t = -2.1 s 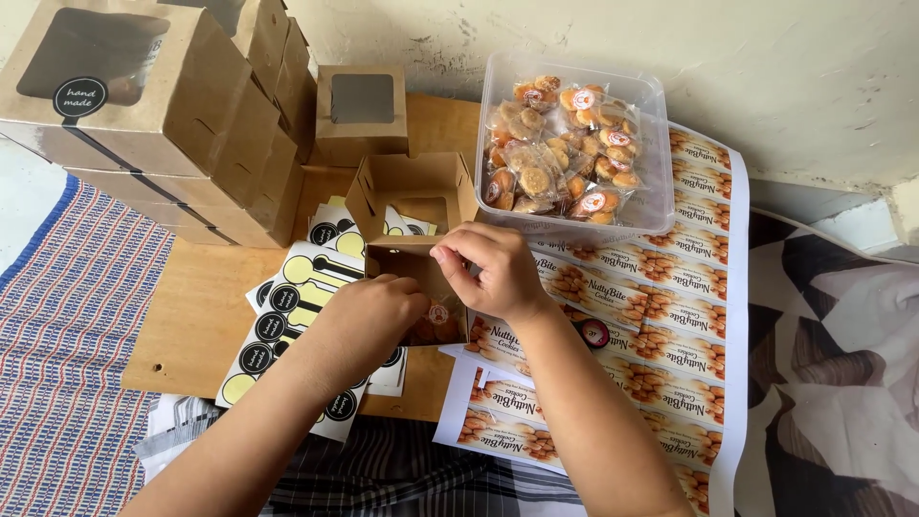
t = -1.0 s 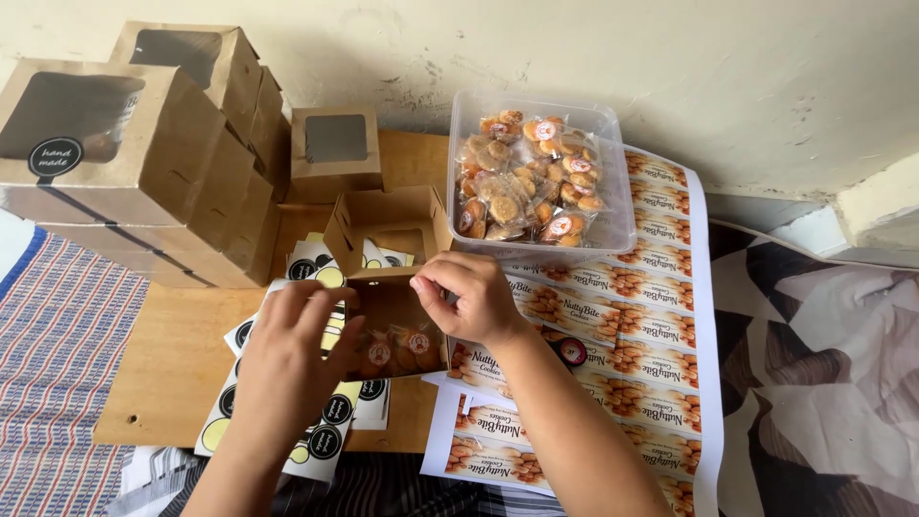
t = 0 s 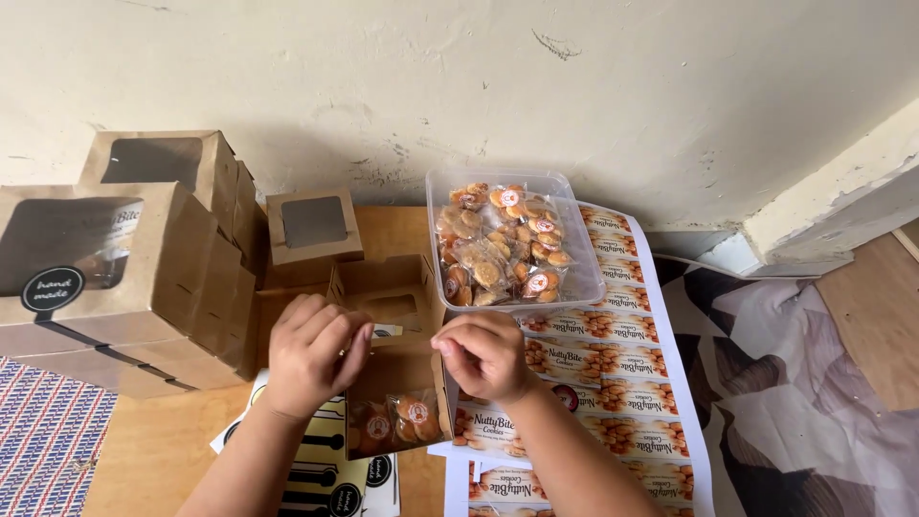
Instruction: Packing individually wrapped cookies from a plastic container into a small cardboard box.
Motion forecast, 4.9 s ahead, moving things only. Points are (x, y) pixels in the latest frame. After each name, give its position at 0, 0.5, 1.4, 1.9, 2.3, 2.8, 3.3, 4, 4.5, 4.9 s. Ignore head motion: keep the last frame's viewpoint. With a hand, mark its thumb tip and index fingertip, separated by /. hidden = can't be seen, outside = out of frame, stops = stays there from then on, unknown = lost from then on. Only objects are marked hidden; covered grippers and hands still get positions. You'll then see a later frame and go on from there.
wrapped cookie packet with round sticker: (507, 200) (507, 200) (470, 202) (394, 341) (393, 336) (391, 341) (395, 343) (393, 343) (393, 343) (389, 351)
right hand: (441, 340)/(436, 350) (484, 245)/(477, 233) (471, 221)/(465, 191) (391, 358)/(386, 324) (394, 356)/(394, 307) (412, 319)/(404, 314) (413, 313)/(404, 319) (411, 317)/(402, 318) (409, 318)/(400, 314) (407, 323)/(382, 323)

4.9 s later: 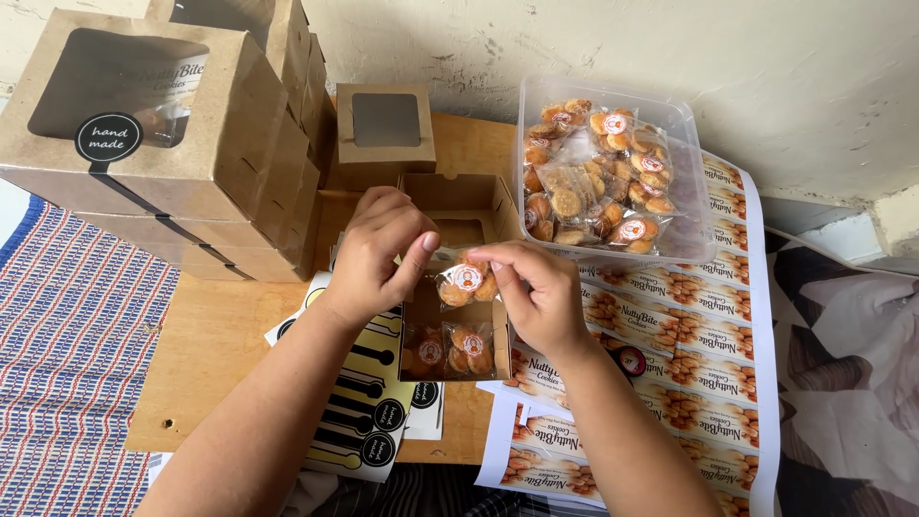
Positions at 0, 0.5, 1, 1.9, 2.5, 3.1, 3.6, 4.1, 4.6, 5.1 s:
wrapped cookie packet with round sticker: (464, 280) (438, 310) (426, 313) (420, 306) (425, 294) (434, 308) stops
wrapped cookie packet with round sticker: (612, 126) (612, 126) (612, 126) (612, 126) (612, 126) (612, 126) (618, 127) (616, 115) (489, 241) (462, 259)
left hand: (434, 233)/(431, 249) (411, 219)/(423, 247) (413, 218)/(422, 248) (416, 220)/(425, 248) (416, 220)/(427, 248) (415, 223)/(430, 252) (416, 226)/(426, 254) (413, 226)/(424, 256) (441, 259)/(437, 240) (432, 235)/(432, 255)
right hand: (493, 252)/(465, 248) (453, 296)/(432, 285) (443, 305)/(433, 289) (439, 322)/(435, 325) (431, 322)/(428, 314) (601, 225)/(586, 206) (621, 115)/(646, 106) (613, 129)/(611, 104) (489, 252)/(512, 232) (464, 273)/(471, 232)

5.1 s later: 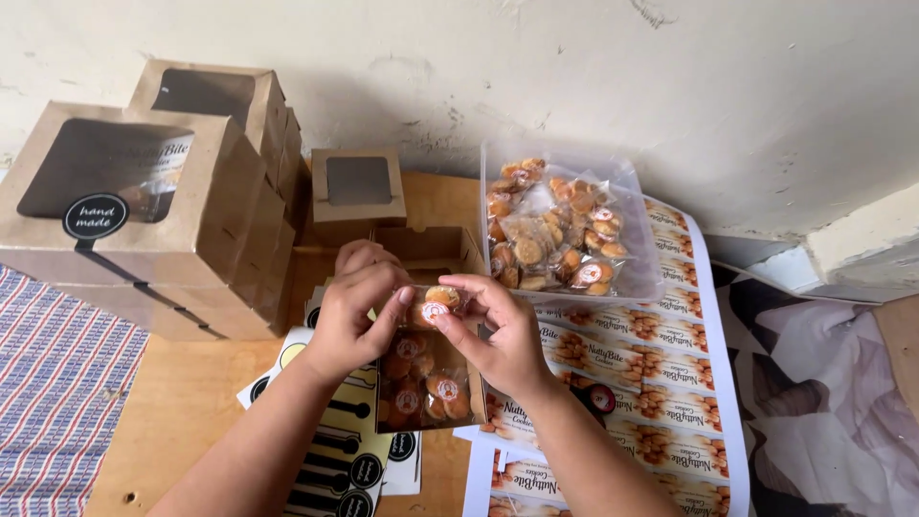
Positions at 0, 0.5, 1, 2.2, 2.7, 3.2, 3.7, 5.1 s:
wrapped cookie packet with round sticker: (435, 306) (431, 316) (433, 319) (451, 300) (458, 305) (430, 290) (435, 290) (437, 296)
left hand: (406, 285)/(406, 304) (411, 283)/(407, 303) (406, 288)/(400, 307) (449, 325)/(413, 302) (462, 344)/(450, 295) (434, 305)/(445, 271) (419, 300)/(437, 263) (428, 298)/(450, 278)
right hand: (437, 319)/(442, 280) (453, 291)/(438, 290) (457, 288)/(444, 293) (486, 290)/(486, 294) (473, 307)/(478, 303) (467, 306)/(454, 295) (469, 301)/(470, 280) (480, 297)/(477, 300)

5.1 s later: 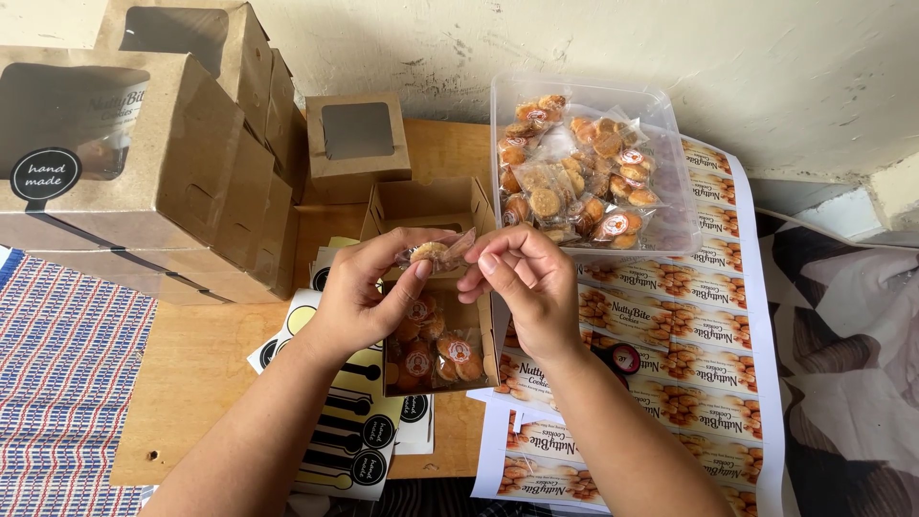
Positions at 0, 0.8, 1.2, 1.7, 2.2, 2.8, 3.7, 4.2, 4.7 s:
wrapped cookie packet with round sticker: (439, 254) (441, 260) (445, 259) (440, 260) (444, 278) (446, 257) (446, 247) (431, 231) (435, 233)
left hand: (426, 258)/(451, 234) (439, 263)/(456, 251) (439, 263)/(457, 248) (427, 253)/(452, 246) (436, 272)/(457, 277) (424, 245)/(462, 238) (400, 257)/(439, 219) (417, 240)/(417, 190) (424, 241)/(409, 215)
right hand: (485, 255)/(483, 258) (474, 257)/(487, 239) (477, 254)/(494, 240) (480, 254)/(495, 239) (461, 259)/(460, 249) (470, 266)/(452, 258) (451, 279)/(441, 259) (465, 271)/(457, 256) (464, 259)/(471, 247)

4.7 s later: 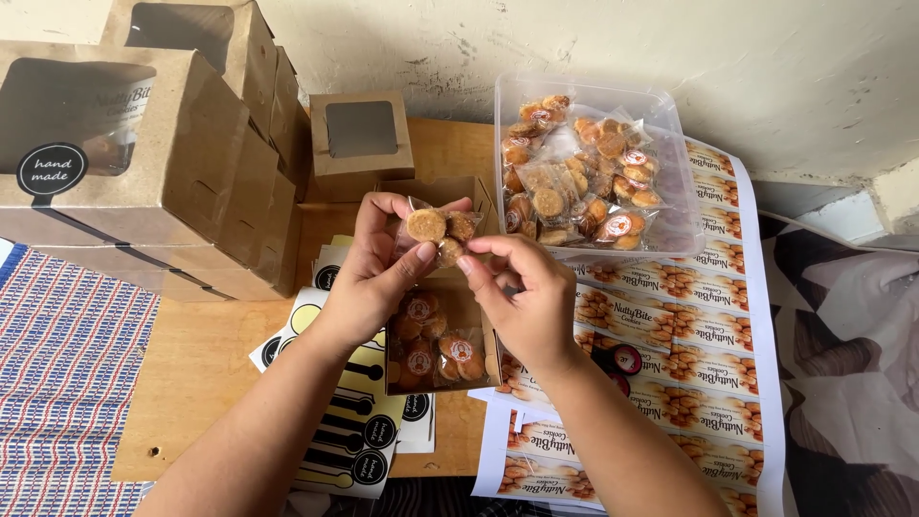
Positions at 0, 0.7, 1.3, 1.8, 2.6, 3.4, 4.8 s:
wrapped cookie packet with round sticker: (439, 233) (447, 250) (449, 250) (449, 252) (452, 256) (449, 249) (459, 260)
left hand: (429, 240)/(414, 214) (435, 240)/(458, 222) (435, 243)/(458, 223) (437, 245)/(460, 226) (440, 249)/(464, 230) (434, 241)/(457, 215) (442, 264)/(453, 235)
right hand: (467, 259)/(474, 247) (472, 254)/(477, 256) (471, 257)/(476, 262) (473, 258)/(473, 260) (476, 269)/(478, 265) (478, 251)/(476, 252) (485, 258)/(488, 247)

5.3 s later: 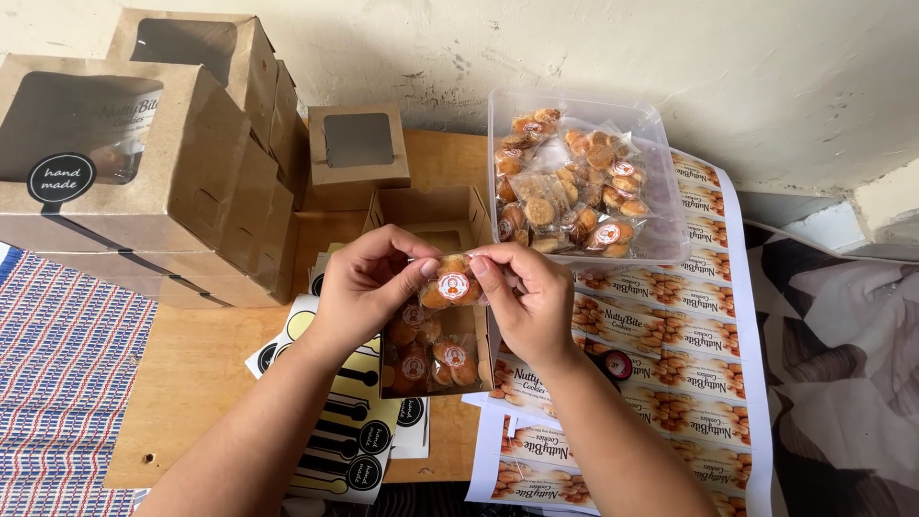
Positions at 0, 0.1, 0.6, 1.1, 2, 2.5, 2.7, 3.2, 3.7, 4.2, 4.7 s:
wrapped cookie packet with round sticker: (451, 283) (454, 285) (458, 290) (462, 283) (457, 324) (467, 323) (463, 322) (464, 317) (459, 330) (444, 327) (442, 325)
left hand: (437, 262)/(436, 252) (437, 268)/(436, 260) (442, 265)/(445, 263) (444, 258)/(450, 257) (428, 306)/(456, 301) (449, 331)/(455, 319) (441, 337)/(451, 327) (439, 335)/(443, 332) (419, 380)/(420, 346) (405, 406)/(402, 356) (403, 407)/(400, 351)
right hand: (478, 256)/(472, 253) (484, 255)/(475, 258) (482, 259)/(475, 253) (488, 258)/(480, 250) (511, 330)/(507, 304) (501, 333)/(499, 305) (499, 337)/(497, 306) (496, 344)/(496, 306) (504, 350)/(496, 312) (433, 387)/(437, 345) (441, 395)/(431, 346)

